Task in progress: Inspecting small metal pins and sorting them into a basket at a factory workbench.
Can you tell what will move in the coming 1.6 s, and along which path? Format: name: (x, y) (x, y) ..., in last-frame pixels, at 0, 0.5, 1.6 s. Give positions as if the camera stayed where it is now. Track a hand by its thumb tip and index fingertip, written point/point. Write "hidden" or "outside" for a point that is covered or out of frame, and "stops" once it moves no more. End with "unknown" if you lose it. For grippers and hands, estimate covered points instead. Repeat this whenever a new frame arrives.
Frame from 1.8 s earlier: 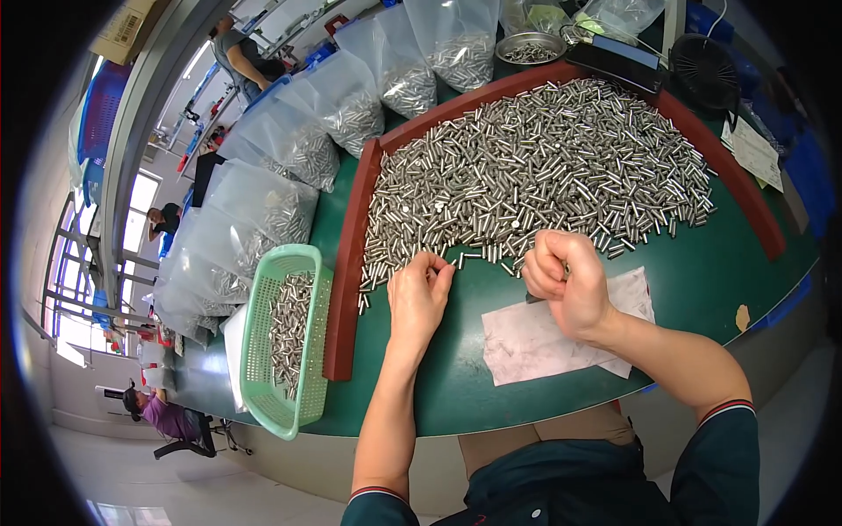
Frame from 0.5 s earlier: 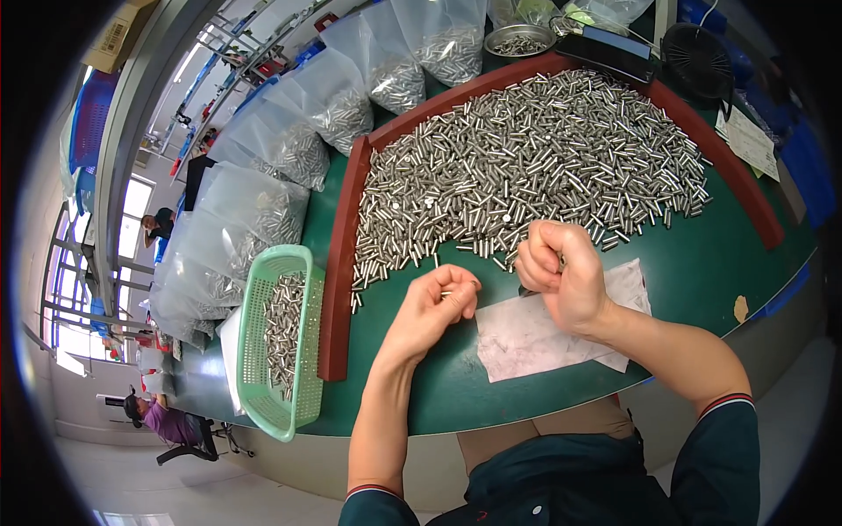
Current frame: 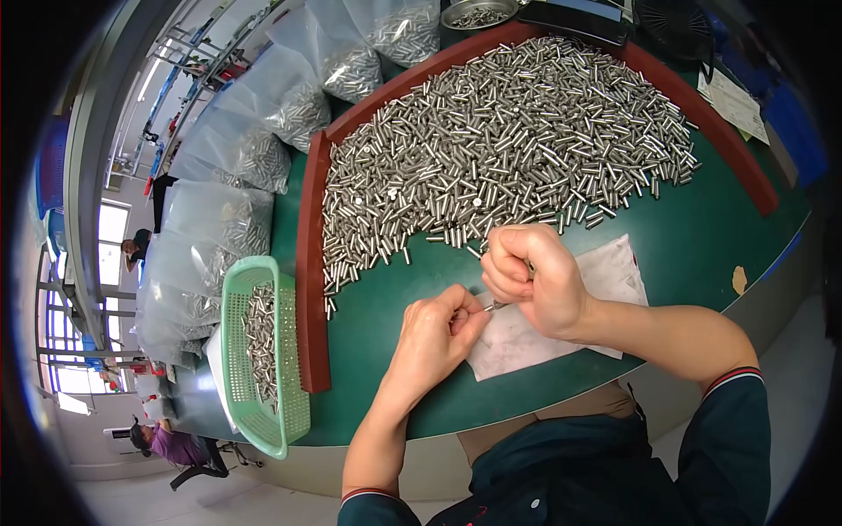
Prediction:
right hand: (501, 235)/(528, 275) (495, 241)/(523, 280) (490, 271)/(513, 296)

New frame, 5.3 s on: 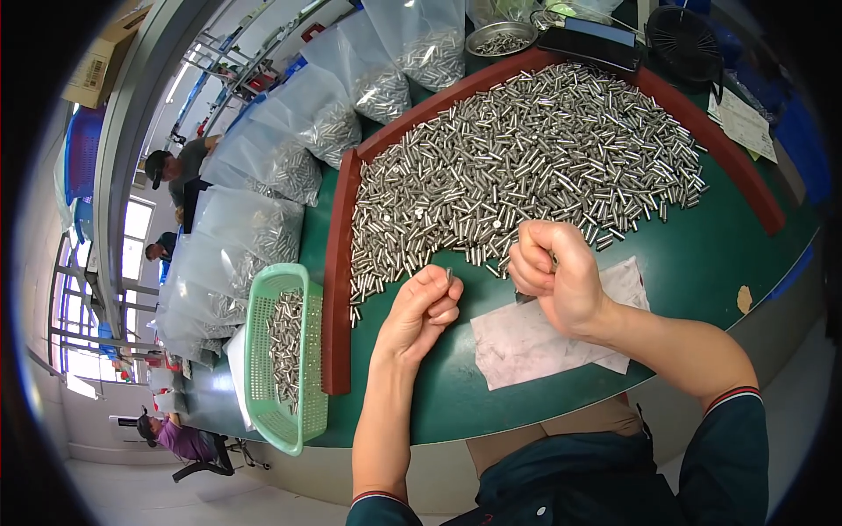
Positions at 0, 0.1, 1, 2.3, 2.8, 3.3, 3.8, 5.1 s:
small dark metal hand tool: (525, 296) hidden hidden hidden hidden (525, 291) (509, 311) (503, 315)
small steel pin: (449, 276) (452, 276) (446, 303) hidden hidden hidden hidden hidden
small steel pin: hidden hidden hidden (462, 276) (466, 278) (473, 284) (493, 315) (493, 320)
left hand: (440, 276)/(443, 278) (443, 279)/(448, 277) (438, 274)/(454, 285) (452, 279)/(460, 274) (458, 283)/(465, 277) (468, 288)/(475, 290) (489, 324)/(477, 318) (487, 323)/(479, 320)

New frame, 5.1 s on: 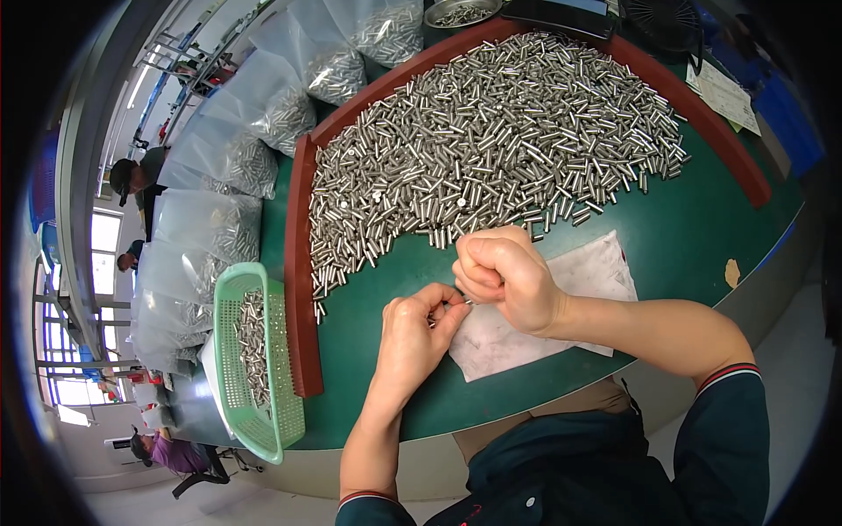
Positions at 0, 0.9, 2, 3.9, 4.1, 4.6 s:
small dark metal hand tool: (475, 301) (493, 272) stops
small steel pin: (466, 304) (428, 279) hidden hidden hidden hidden
small steel pin: hidden hidden (445, 253) (429, 263) (421, 266) (437, 279)
left hand: (459, 308)/(450, 305) (415, 275)/(422, 276) (440, 266)/(438, 247) (426, 272)/(432, 273) (416, 269)/(424, 277) (425, 275)/(442, 282)
right hand: (468, 246)/(500, 282) (504, 199)/(529, 236) (502, 185)/(526, 232) stops

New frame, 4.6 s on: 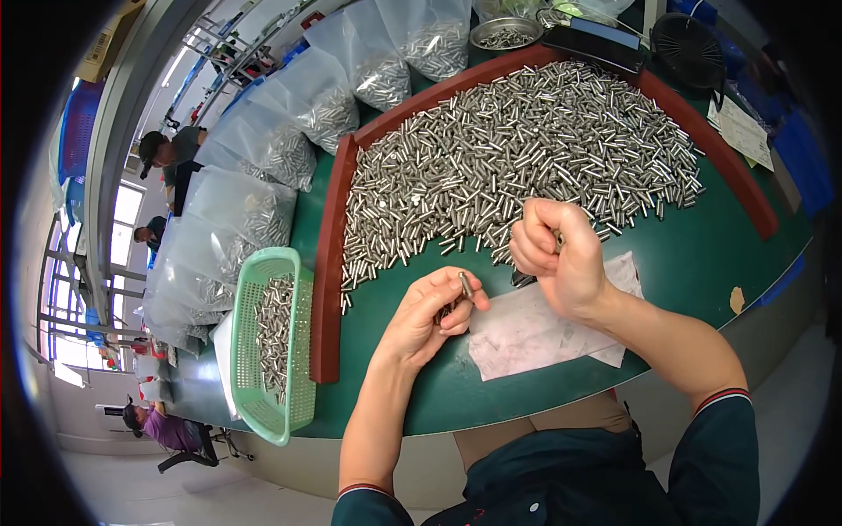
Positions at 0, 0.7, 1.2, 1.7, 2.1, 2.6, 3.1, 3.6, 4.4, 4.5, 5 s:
small dark metal hand tool: (522, 279) (515, 308) (507, 311) (506, 313) hidden hidden hidden hidden hidden hidden hidden
small steel pin: (466, 284) (490, 316) (489, 316) (489, 317) (491, 316) (493, 314) stops
left hand: (456, 279)/(471, 288) (488, 322)/(478, 317) (489, 323)/(477, 316) (489, 323)/(476, 317) (486, 321)/(474, 319) (488, 322)/(480, 313) (493, 325)/(481, 316) (493, 323)/(485, 318) (494, 319)/(490, 315) (494, 322)/(488, 318) (488, 319)/(482, 313)
right hand: (536, 204)/(552, 248) (514, 246)/(537, 284) (509, 255)/(532, 292) (510, 259)/(535, 293) (496, 289)/(519, 318) (520, 243)/(542, 282) unknown

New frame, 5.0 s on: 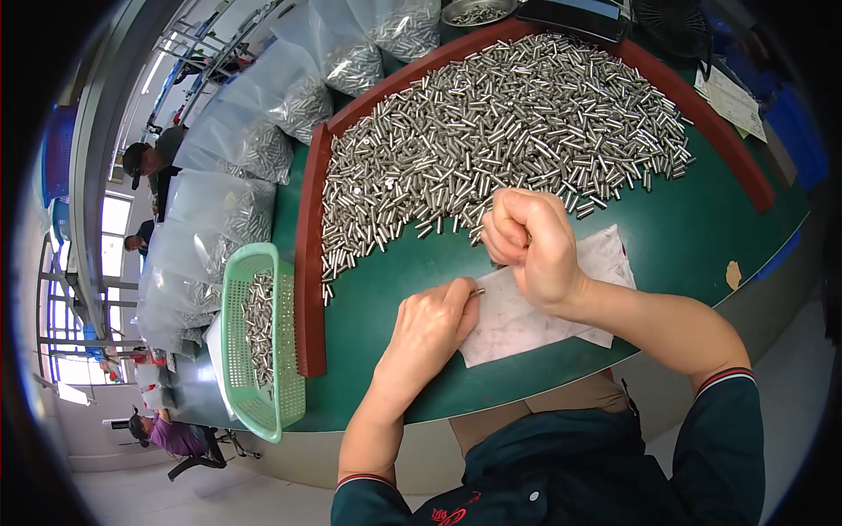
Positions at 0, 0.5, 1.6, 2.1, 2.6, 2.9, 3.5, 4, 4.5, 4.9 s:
small dark metal hand tool: hidden (501, 260) (500, 246) (503, 251) (500, 254) (492, 288) (493, 291) (491, 292) (491, 293) (493, 285)
small steel pin: (478, 292) (440, 267) hidden hidden hidden hidden hidden hidden hidden hidden
small steel pin: hidden hidden hidden hidden (442, 255) (481, 296) stops
left hand: (470, 301)/(464, 296) (428, 264)/(446, 267) (375, 246)/(368, 239) (425, 245)/(421, 239) (438, 260)/(435, 256) (470, 302)/(467, 297) stops
right hand: (506, 197)/(524, 242) (516, 188)/(536, 229) (533, 164)/(548, 205) (528, 174)/(545, 214) (521, 181)/(540, 223) (496, 215)/(520, 255) (492, 229)/(518, 264) (489, 231)/(517, 267) (491, 235)/(519, 270) (478, 265)/(501, 293)

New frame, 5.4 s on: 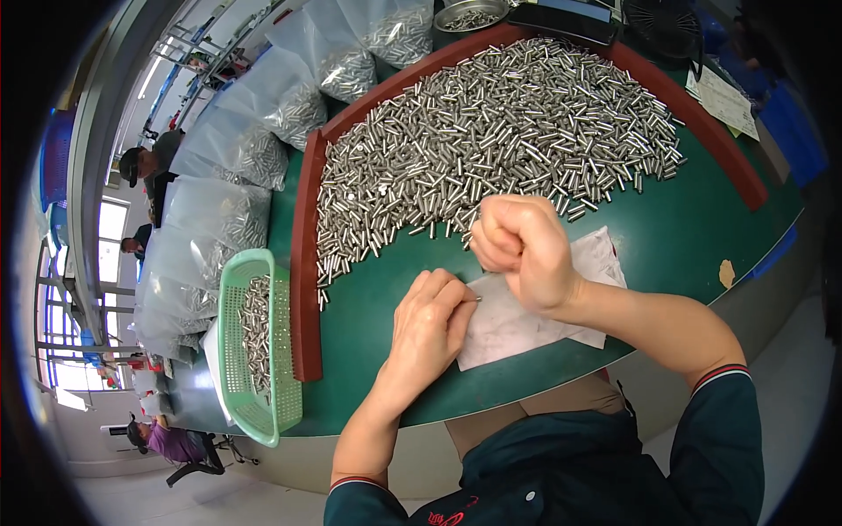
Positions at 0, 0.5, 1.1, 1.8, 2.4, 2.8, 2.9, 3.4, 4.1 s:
left hand: (466, 302)/(464, 296) (400, 243)/(403, 243) (414, 257)/(396, 258) (461, 303)/(450, 301) (462, 304)/(453, 300) (462, 303)/(453, 300) (463, 303)/(453, 300) (463, 298)/(453, 299) (422, 239)/(415, 243)

